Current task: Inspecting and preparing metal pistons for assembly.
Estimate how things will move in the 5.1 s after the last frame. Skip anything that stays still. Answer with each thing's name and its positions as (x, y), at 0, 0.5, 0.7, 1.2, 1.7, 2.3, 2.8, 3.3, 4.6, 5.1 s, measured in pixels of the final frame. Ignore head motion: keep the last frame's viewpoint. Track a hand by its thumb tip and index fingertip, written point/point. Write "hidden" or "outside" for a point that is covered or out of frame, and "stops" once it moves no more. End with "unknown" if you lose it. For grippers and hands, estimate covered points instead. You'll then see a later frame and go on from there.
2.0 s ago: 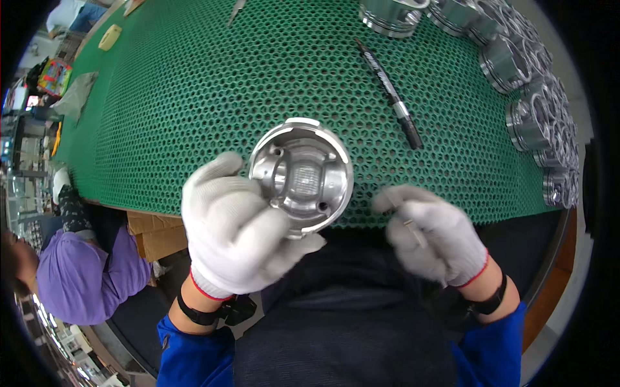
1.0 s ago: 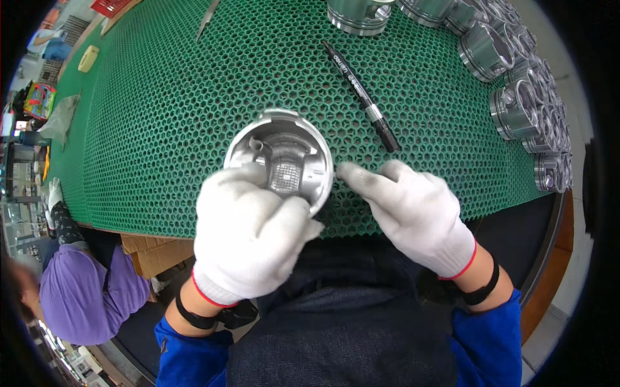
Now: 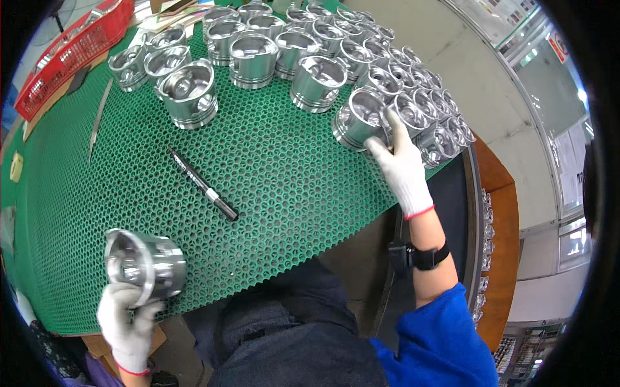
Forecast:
silver metal piston: (145, 267) (64, 267) (64, 267) (64, 267) (64, 267) (64, 267) hidden hidden hidden hidden
silver metal piston: (360, 118) (202, 237) (140, 287) (132, 299) (128, 304) (148, 290) (128, 278) (71, 178) hidden hidden
silver metal piston: (189, 94) (189, 94) (189, 94) (189, 94) (189, 94) (189, 94) (189, 94) (189, 94) (192, 100) (152, 277)
black marker pen: (204, 185) (204, 185) (204, 185) (204, 185) (192, 182) (199, 296) (290, 160) (298, 158) (290, 156) (267, 171)
thin metal deburring tool: (387, 128) (307, 239) (228, 240) (255, 248) hidden hidden (287, 199) (297, 209) (290, 217) (303, 192)
left hand: (158, 305)/(140, 300) (148, 311)/(117, 295) (194, 320)/(148, 267) (184, 323)/(164, 305) (178, 325)/(160, 305) (187, 324)/(144, 300) (165, 302)/(152, 286) (75, 158)/(86, 164) (168, 128)/(178, 117) (151, 305)/(141, 287)
right hand: (372, 138)/(385, 116) (279, 259)/(264, 234) (212, 269)/(191, 230) (256, 253)/(240, 237) (235, 234)/(210, 204) (301, 307)/(249, 311) (293, 212)/(291, 197) (302, 216)/(295, 199) (293, 222)/(287, 202) (304, 198)/(292, 181)

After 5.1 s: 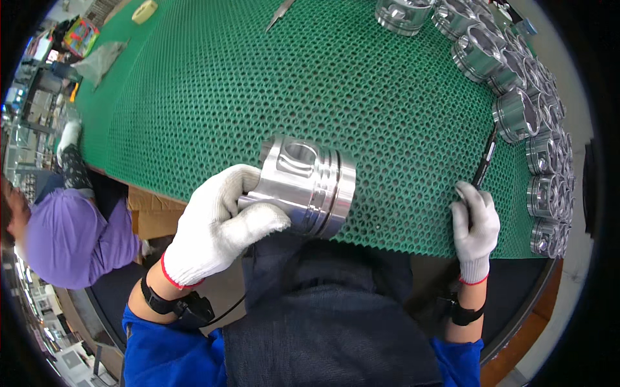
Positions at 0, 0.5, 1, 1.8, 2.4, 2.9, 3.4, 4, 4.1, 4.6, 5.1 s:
silver metal piston: (302, 187) (288, 207) (294, 196) (309, 208) (299, 187) (328, 161) (323, 173) (336, 177) (339, 178) (212, 100) (155, 115)
silver metal piston: (547, 237) (547, 237) (547, 237) (547, 237) (547, 237) (547, 237) (547, 237) (547, 237) (547, 237) (544, 240) (504, 224)
thin metal deburring tool: (462, 199) (464, 214) (450, 233) (360, 231) (403, 225) (363, 160) (354, 200) (444, 225) (444, 237) (542, 255) (523, 241)
left hand: (286, 217)/(276, 188) (275, 239)/(266, 214) (292, 246)/(286, 223) (319, 267)/(322, 246) (317, 260)/(302, 213) (300, 178)/(296, 170) (325, 239)/(319, 216) (292, 246)/(271, 161) (288, 262)/(265, 170) (188, 138)/(180, 127) (167, 168)/(159, 146)
right hand: (457, 204)/(461, 184) (459, 227)/(461, 196) (456, 238)/(444, 220) (374, 248)/(364, 222) (424, 235)/(406, 201) (391, 193)/(368, 168) (381, 225)/(364, 202) (451, 234)/(428, 219) (452, 239)/(430, 221) (538, 247)/(548, 247) (490, 263)/(505, 247)

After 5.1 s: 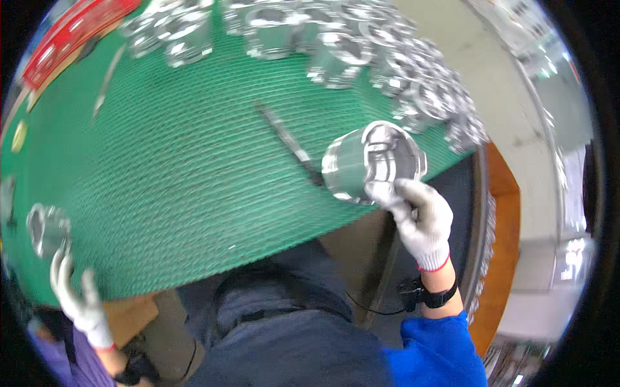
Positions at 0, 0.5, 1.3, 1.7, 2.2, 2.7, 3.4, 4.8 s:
silver metal piston: (373, 164) (199, 221) (172, 247) (162, 248) (184, 238) (183, 237) (177, 227) (169, 227)
thin metal deburring tool: (424, 164) (349, 171) (358, 162) (360, 162) (361, 162) (359, 165) (355, 164) hidden
left hand: (80, 269)/(64, 252) (137, 289)/(122, 273) (166, 288)/(150, 272) (156, 282)/(145, 264) (183, 302)/(130, 277) (199, 291)/(116, 236) (184, 275)/(110, 215) (153, 232)/(151, 227)
right hand: (390, 206)/(394, 184) (333, 167)/(325, 139) (351, 157)/(344, 138) (353, 157)/(346, 139) (354, 163)/(346, 144) (353, 165)/(344, 145) (350, 166)/(342, 146) (353, 188)/(321, 157)

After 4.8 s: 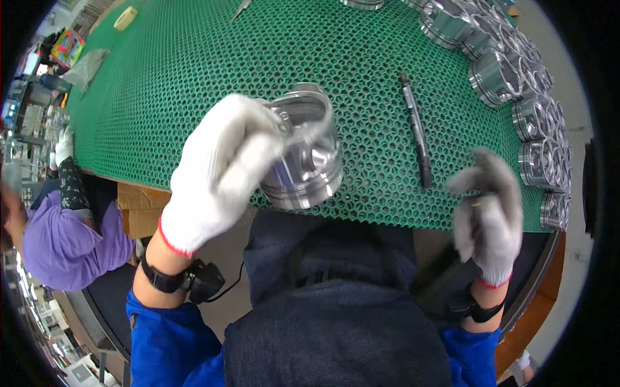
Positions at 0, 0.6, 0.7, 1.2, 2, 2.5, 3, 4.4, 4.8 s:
silver metal piston: (298, 147) (317, 152) (317, 173) (306, 155) (303, 144) (313, 171) (249, 106) (138, 63) (138, 63)
silver metal piston: (362, 4) (362, 4) (362, 4) (362, 4) (362, 4) (362, 4) (362, 4) (274, 177) (261, 216)
thin metal deburring tool: hidden (359, 161) (370, 205) (364, 188) (353, 159) hidden hidden (459, 173) (460, 175)
left hand: (275, 144)/(274, 139) (324, 185)/(316, 166) (340, 239)/(339, 216) (339, 251)/(329, 213) (315, 187)/(307, 166) (288, 253)/(265, 161) (243, 144)/(224, 122) (271, 249)/(240, 172) (268, 268)/(263, 244)
right hand: (484, 198)/(471, 153) (389, 182)/(370, 154) (383, 221)/(370, 192) (373, 236)/(364, 210) (389, 183)/(370, 152) (537, 296)/(526, 283) (458, 220)/(477, 185) (455, 172)/(457, 151) (456, 174)/(460, 155)

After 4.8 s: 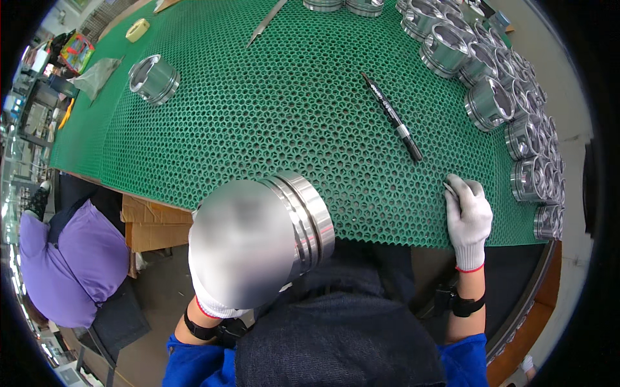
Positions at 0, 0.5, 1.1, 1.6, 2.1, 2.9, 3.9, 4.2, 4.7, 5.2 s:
silver metal piston: (271, 232) (275, 178) (272, 198) (308, 152) (309, 183) (326, 145) (313, 173) (312, 163) (178, 108) (174, 113)
silver metal piston: (530, 180) (530, 180) (530, 180) (530, 180) (530, 180) (530, 180) (530, 180) (530, 180) (529, 179) (402, 183)
thin metal deburring tool: (452, 193) hidden hidden hidden (363, 238) (357, 154) (413, 213) (414, 219) (417, 231) (419, 244)
left hand: (277, 280)/(274, 258) (289, 234)/(271, 211) (286, 249)/(268, 222) (300, 135)/(293, 128) (329, 245)/(324, 220) (321, 173)/(322, 147) (301, 307)/(282, 199) (278, 212)/(278, 193) (167, 145)/(158, 118) (231, 213)/(228, 192)
right hand: (449, 193)/(452, 176) (443, 185)/(449, 170) (441, 218)/(446, 192) (389, 170)/(358, 146) (367, 236)/(346, 240) (395, 179)/(373, 154) (419, 216)/(399, 205) (407, 234)/(392, 220) (526, 194)/(534, 190) (416, 244)/(414, 207)

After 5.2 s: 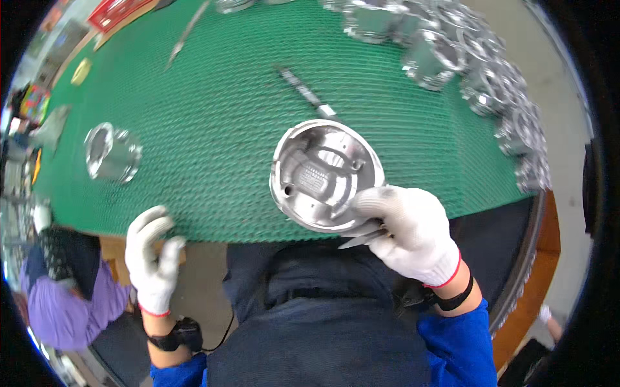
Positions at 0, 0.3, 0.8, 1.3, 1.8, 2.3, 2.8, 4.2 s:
silver metal piston: (326, 176) (268, 180) (233, 220) (233, 207) (251, 232) (234, 218) (204, 217) (215, 205)
thin metal deburring tool: (362, 238) (384, 195) (389, 183) (394, 179) (401, 175) (400, 179) (438, 169) (377, 195)
left hand: (177, 240)/(166, 222) (188, 254)/(175, 239) (223, 267)/(206, 216) (223, 244)/(220, 217) (247, 275)/(234, 247) (235, 263)/(226, 236) (203, 268)/(183, 239) (265, 269)/(239, 246)
right hand: (362, 238)/(345, 200) (372, 200)/(352, 154) (391, 186)/(383, 159) (391, 180)/(385, 160) (393, 173)/(389, 156) (392, 180)/(389, 159) (448, 177)/(417, 150) (362, 169)/(365, 130)

